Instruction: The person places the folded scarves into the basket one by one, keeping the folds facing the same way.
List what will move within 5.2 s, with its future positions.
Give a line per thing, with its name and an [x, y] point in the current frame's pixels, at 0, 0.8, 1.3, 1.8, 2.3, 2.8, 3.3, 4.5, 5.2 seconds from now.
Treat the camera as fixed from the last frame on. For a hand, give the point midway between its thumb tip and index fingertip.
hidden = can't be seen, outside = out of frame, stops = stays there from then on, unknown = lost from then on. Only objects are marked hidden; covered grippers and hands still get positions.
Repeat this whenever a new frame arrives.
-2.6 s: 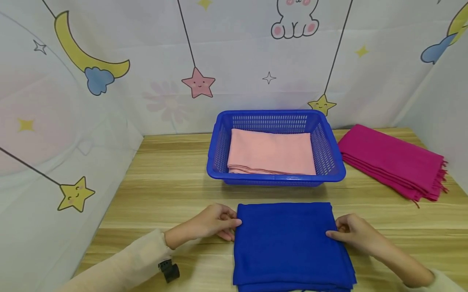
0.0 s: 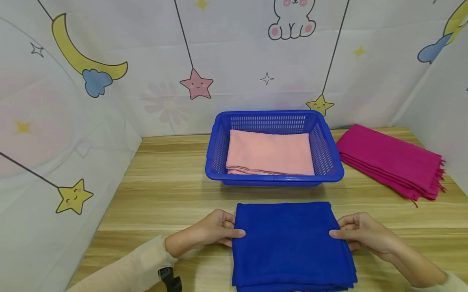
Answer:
folded blue scarf: [290, 244] [291, 243] [290, 241] [290, 239] [290, 239] [290, 235] [290, 227] [290, 201] [289, 193]
left hand: [241, 231] [240, 231] [238, 228] [236, 225] [234, 222] [234, 218] [231, 210] [231, 182] [231, 176]
right hand: [328, 232] [331, 231] [335, 229] [340, 226] [338, 225] [338, 222] [339, 213] [334, 186] [333, 180]

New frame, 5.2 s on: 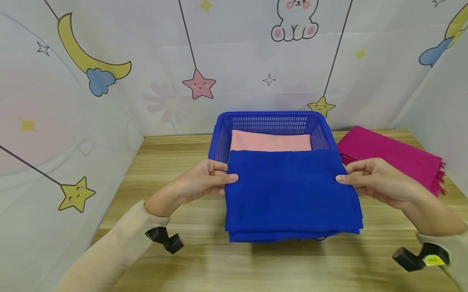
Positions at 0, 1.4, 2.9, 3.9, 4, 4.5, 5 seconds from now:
folded blue scarf: [290, 193] [289, 175] [285, 152] [282, 140] stops
left hand: [233, 176] [229, 162] [232, 138] [230, 122] [231, 121] [233, 120] [235, 121]
right hand: [334, 180] [328, 164] [321, 140] [316, 127] [315, 126] [314, 125] [310, 125]

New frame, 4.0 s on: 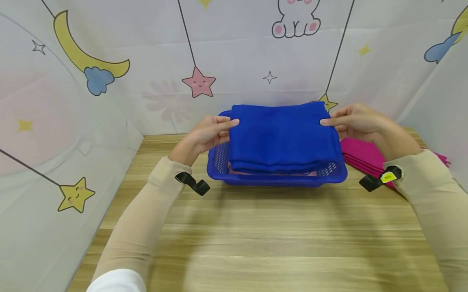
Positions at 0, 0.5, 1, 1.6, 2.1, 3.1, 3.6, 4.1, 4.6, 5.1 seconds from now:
folded blue scarf: [282, 138] [281, 137] [280, 138] [279, 139] [277, 143] [275, 145] [275, 147] stops
left hand: [231, 120] [233, 119] [235, 119] [236, 121] [238, 125] [238, 127] [239, 129] [240, 130] [240, 133] [236, 133]
right hand: [317, 125] [316, 123] [311, 124] [307, 125] [306, 129] [304, 131] [303, 133] [302, 135] [303, 138] [302, 141]

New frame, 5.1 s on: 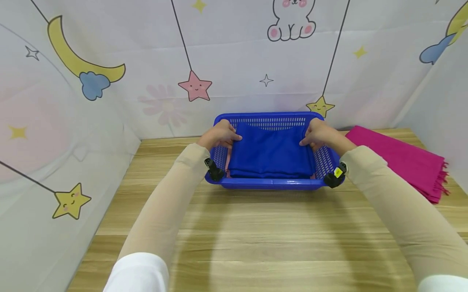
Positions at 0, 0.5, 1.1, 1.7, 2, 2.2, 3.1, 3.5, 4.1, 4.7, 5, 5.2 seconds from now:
left hand: [233, 136] [234, 139] [234, 131] [232, 124] [227, 122] [224, 119] [212, 123] [209, 128] [209, 132] stops
right hand: [299, 143] [298, 143] [296, 135] [314, 121] [327, 119] [331, 123] [336, 152] [339, 159] [342, 164] [347, 164] stops

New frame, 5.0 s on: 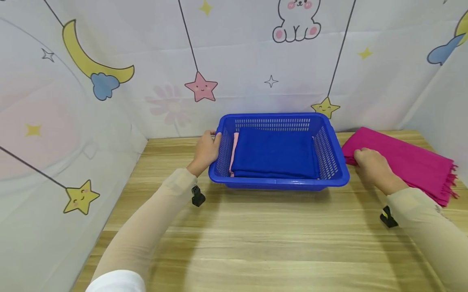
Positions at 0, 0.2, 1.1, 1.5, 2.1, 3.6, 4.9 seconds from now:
folded magenta fringed scarf: [399, 164] [399, 164] [400, 167] [400, 167] [399, 169] [400, 173] [400, 177]
right hand: [353, 164] [353, 164] [358, 168] [359, 170] [359, 172] [365, 182] [365, 189]

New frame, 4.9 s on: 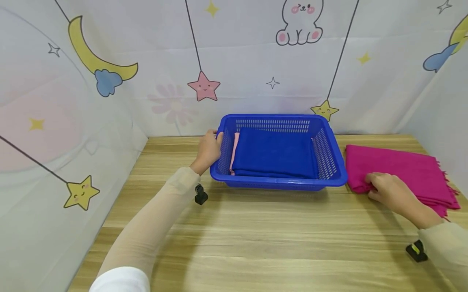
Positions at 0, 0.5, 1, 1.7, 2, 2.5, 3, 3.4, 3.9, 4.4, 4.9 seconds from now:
folded magenta fringed scarf: [398, 177] [398, 179] [398, 180] [397, 182] [397, 183] [398, 186] [398, 188] [398, 189] [399, 193] [398, 194] [399, 197]
right hand: [362, 189] [363, 192] [365, 195] [368, 197] [368, 199] [368, 203] [369, 207] [369, 209] [370, 212] [369, 215] [370, 219]

